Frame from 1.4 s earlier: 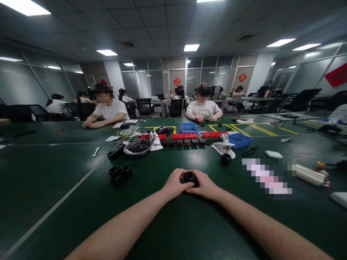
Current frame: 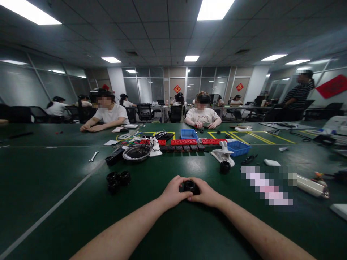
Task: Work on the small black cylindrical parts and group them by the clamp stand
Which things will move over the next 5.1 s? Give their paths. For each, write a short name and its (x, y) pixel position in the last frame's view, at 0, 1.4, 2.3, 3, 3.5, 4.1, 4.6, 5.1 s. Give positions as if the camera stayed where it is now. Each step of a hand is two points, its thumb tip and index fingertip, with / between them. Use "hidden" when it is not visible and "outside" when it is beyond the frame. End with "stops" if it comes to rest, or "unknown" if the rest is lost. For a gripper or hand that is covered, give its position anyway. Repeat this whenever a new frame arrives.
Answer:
right hand: (189, 199)/(186, 182) (191, 199)/(187, 186) (192, 198)/(189, 188) (189, 192)/(191, 187) (189, 200)/(188, 175) (189, 197)/(187, 190) (191, 197)/(189, 190) (187, 194)/(190, 184)

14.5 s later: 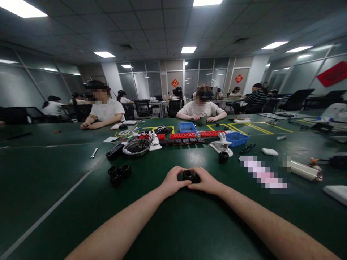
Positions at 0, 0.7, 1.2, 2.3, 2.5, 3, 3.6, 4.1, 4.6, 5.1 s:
right hand: (189, 187)/(188, 173) (192, 186)/(186, 178) (186, 186)/(190, 177) (194, 190)/(186, 179) (190, 191)/(190, 179) (191, 190)/(184, 175) (193, 187)/(188, 180) (191, 188)/(192, 179) (190, 190)/(186, 172) (193, 186)/(189, 180)

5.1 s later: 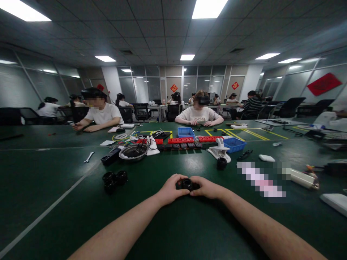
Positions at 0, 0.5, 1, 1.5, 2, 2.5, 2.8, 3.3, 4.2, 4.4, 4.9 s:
right hand: (191, 195)/(187, 188) (191, 196)/(189, 188) (184, 192)/(189, 184) (191, 194)/(185, 186) (190, 195)/(186, 186) (187, 197)/(190, 186) (184, 190)/(188, 180) (191, 196)/(182, 181) (184, 192)/(189, 185) (184, 194)/(186, 178) (192, 196)/(184, 185)

